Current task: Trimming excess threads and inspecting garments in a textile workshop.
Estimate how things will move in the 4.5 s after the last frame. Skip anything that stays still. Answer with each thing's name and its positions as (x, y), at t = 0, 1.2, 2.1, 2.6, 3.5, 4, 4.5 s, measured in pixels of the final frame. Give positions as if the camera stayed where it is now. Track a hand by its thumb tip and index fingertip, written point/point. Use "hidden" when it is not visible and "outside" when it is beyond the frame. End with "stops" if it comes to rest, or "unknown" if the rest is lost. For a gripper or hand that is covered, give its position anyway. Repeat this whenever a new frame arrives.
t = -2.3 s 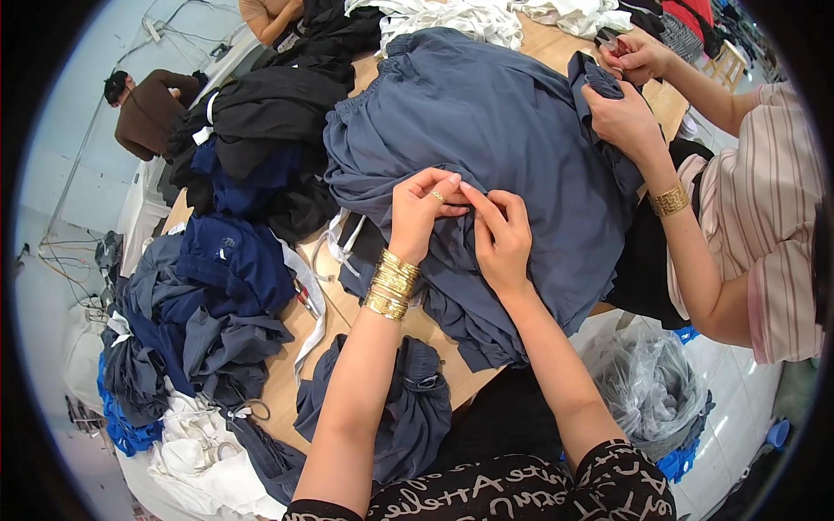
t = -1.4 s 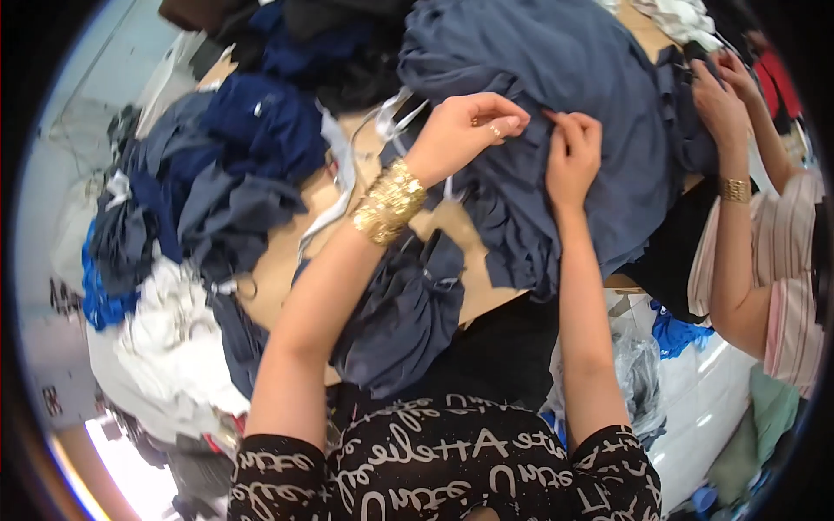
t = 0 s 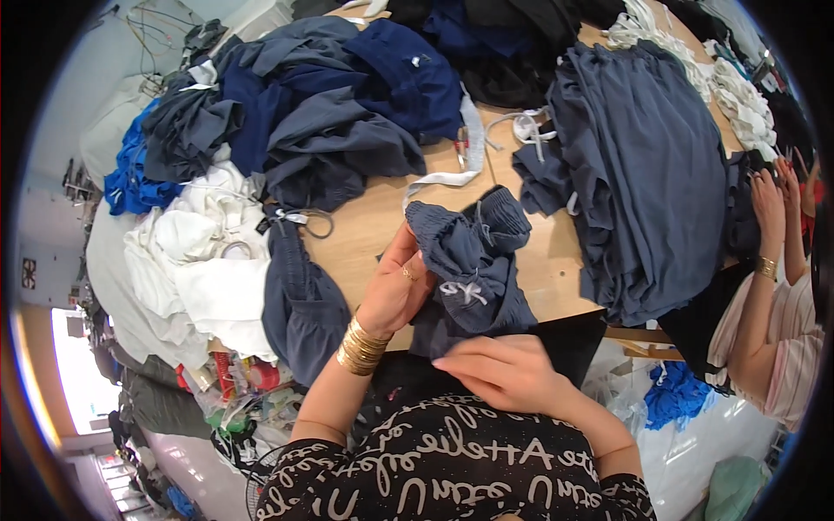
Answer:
gray-blue elastic-waist shorts: (467, 271) (460, 306) (463, 305) (469, 301) (473, 290) (472, 288) (459, 290)
thin pale drawstring: (463, 292) (446, 323) (466, 307) (486, 295) (507, 269) (514, 268) (569, 326)
left hand: (427, 255)/(435, 214) (436, 278)/(444, 274) (458, 264)/(456, 261) (470, 274)/(457, 237) (502, 295)/(489, 257) (506, 289)/(495, 256) (480, 260)/(472, 241)
right hand: (470, 365)/(453, 352) (502, 256)/(490, 250) (499, 281)/(500, 276) (507, 268)/(511, 269) (535, 275)/(542, 257) (526, 292)/(535, 288) (713, 415)/(698, 411)

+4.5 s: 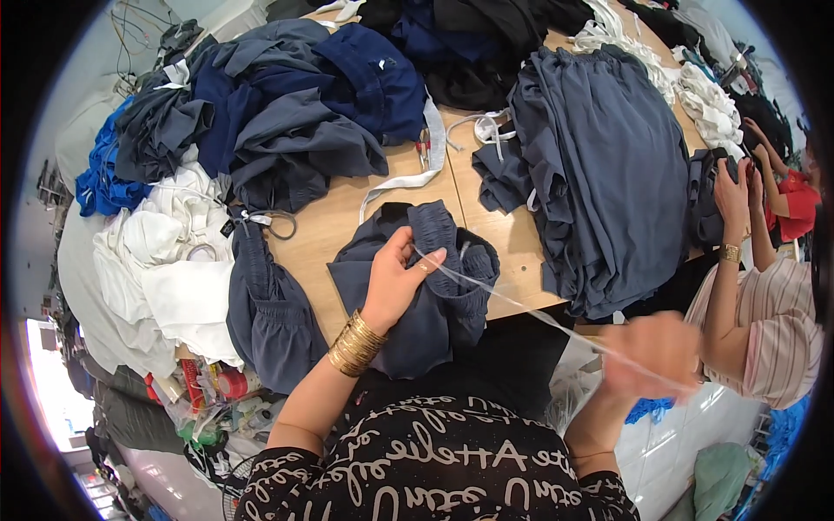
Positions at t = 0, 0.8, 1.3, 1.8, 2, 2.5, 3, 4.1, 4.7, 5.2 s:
gray-blue elastic-waist shorts: (424, 287) (447, 288) (432, 282) (434, 280) (441, 284) (446, 281) (452, 267) (447, 279) (440, 275) (435, 274)
thin pale drawstring: (534, 314) (484, 152) (486, 173) (488, 195) stops
left hand: (444, 255)/(435, 237) (439, 303)/(455, 256) (427, 294)/(439, 254) (405, 257)/(416, 253) (386, 251)/(409, 244) (390, 245)/(392, 238) (442, 293)/(435, 281) (431, 242)/(442, 249) (415, 235)/(442, 252) (393, 239)/(419, 246)
right hand: (692, 388)/(675, 387) (483, 141)/(488, 144) (449, 224)/(443, 204) (483, 261)/(470, 256) (497, 265)/(474, 262) (503, 249)/(485, 258) (480, 237)/(464, 240) (488, 311)/(494, 279) (481, 306)/(479, 284) (469, 311)/(478, 290)

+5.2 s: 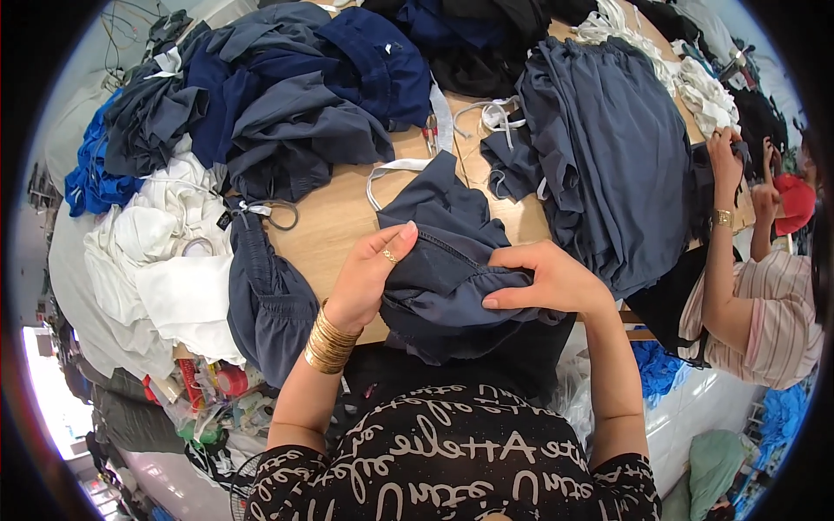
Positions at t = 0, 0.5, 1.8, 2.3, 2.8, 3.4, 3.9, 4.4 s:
gray-blue elastic-waist shorts: (453, 264) (436, 254) (438, 256) (441, 256) (452, 261) (450, 262) (445, 258) (428, 246)
left hand: (410, 229)/(435, 235) (420, 309)/(414, 308) (464, 292)/(473, 281) (463, 290)/(469, 287) (463, 287)/(474, 290) (471, 300)/(478, 296) (487, 343)/(489, 339) (418, 257)/(426, 247)
right hand: (489, 302)/(496, 280) (492, 281)/(491, 263) (492, 288)/(496, 285) (496, 292)/(503, 296) (503, 300)/(509, 294) (500, 304)/(502, 294) (504, 196)/(505, 192) (441, 134)/(448, 129)

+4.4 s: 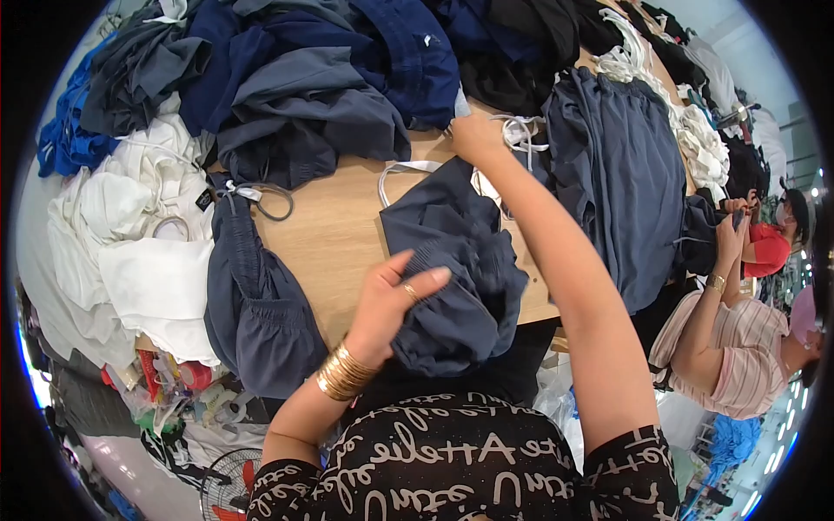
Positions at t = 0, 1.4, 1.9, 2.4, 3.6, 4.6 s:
red-handled thread snips: (448, 132) (535, 320) (533, 325) (536, 326) (535, 331) (533, 281)
left hand: (447, 278)/(452, 267) (489, 317)/(479, 306) (488, 321)/(480, 310) (492, 320)/(482, 309) (492, 326)/(481, 313) (440, 318)/(450, 291)
right hand: (455, 139)/(462, 135) (520, 324)/(533, 309) (517, 328)/(530, 314) (517, 328)/(527, 315) (516, 332)/(528, 318) (498, 294)/(504, 257)

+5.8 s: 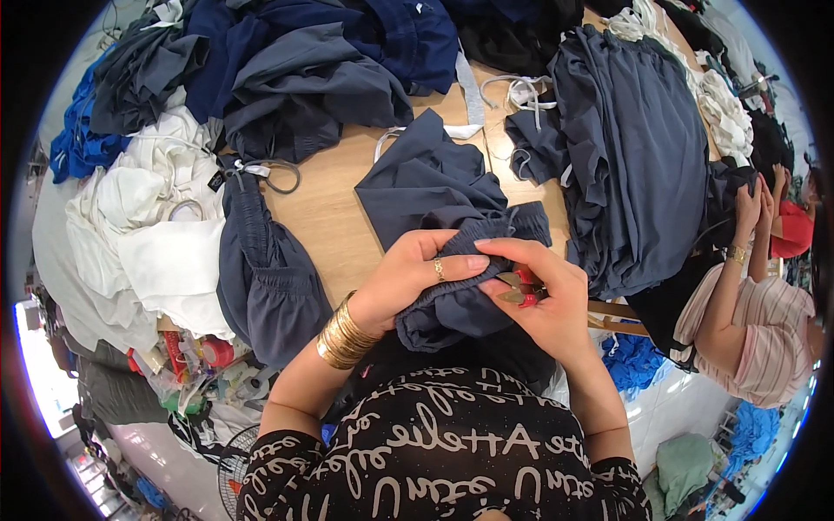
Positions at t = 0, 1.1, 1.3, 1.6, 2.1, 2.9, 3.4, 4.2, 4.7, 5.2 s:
gray-blue elastic-waist shorts: (450, 224) (452, 225) (452, 227) (453, 223) (460, 227) (463, 232) (469, 229) stops
red-handled thread snips: (520, 287) (380, 338) (372, 343) (376, 336) (365, 336) (570, 250) (583, 250) stops
left hand: (477, 255)/(491, 252) (411, 200)/(440, 205) (410, 205)/(442, 212) (413, 196)/(450, 205) (409, 201)/(457, 214) (468, 276)/(471, 199) (478, 262)/(477, 202) (474, 260)/(489, 208) (482, 271)/(494, 212) (484, 267)/(493, 207)
right hand: (486, 283)/(490, 245) (399, 338)/(387, 288) (393, 348)/(380, 295) (396, 342)/(383, 294) (384, 339)/(377, 296) (530, 266)/(545, 257) (546, 271)/(555, 251) (558, 271)/(553, 254) (528, 278)/(546, 256) (531, 268)/(547, 253)

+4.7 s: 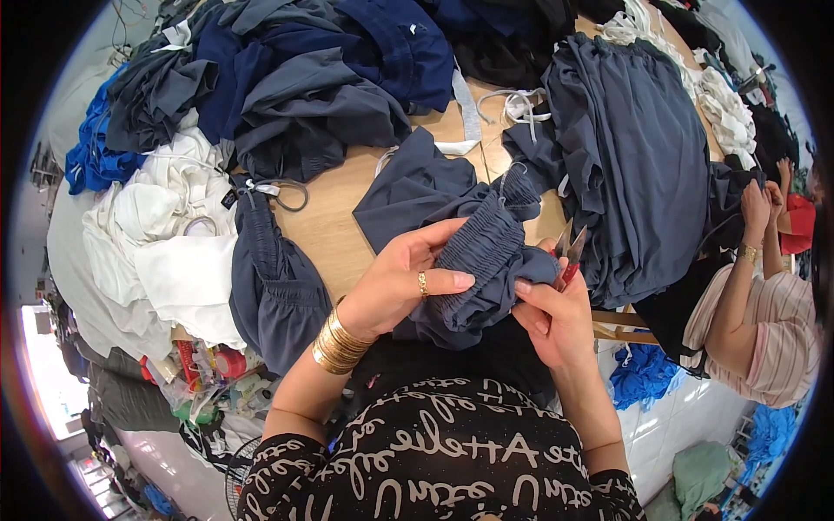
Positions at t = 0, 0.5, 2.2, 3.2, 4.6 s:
gray-blue elastic-waist shorts: (463, 240) (463, 234) hidden (462, 226) (488, 235)
red-handled thread snips: (569, 258) (573, 257) (532, 293) (528, 287) (504, 272)
right hand: (519, 285)/(537, 263) (523, 275)/(539, 260) (538, 299)/(549, 285) (527, 295)/(541, 280) (498, 285)/(516, 275)

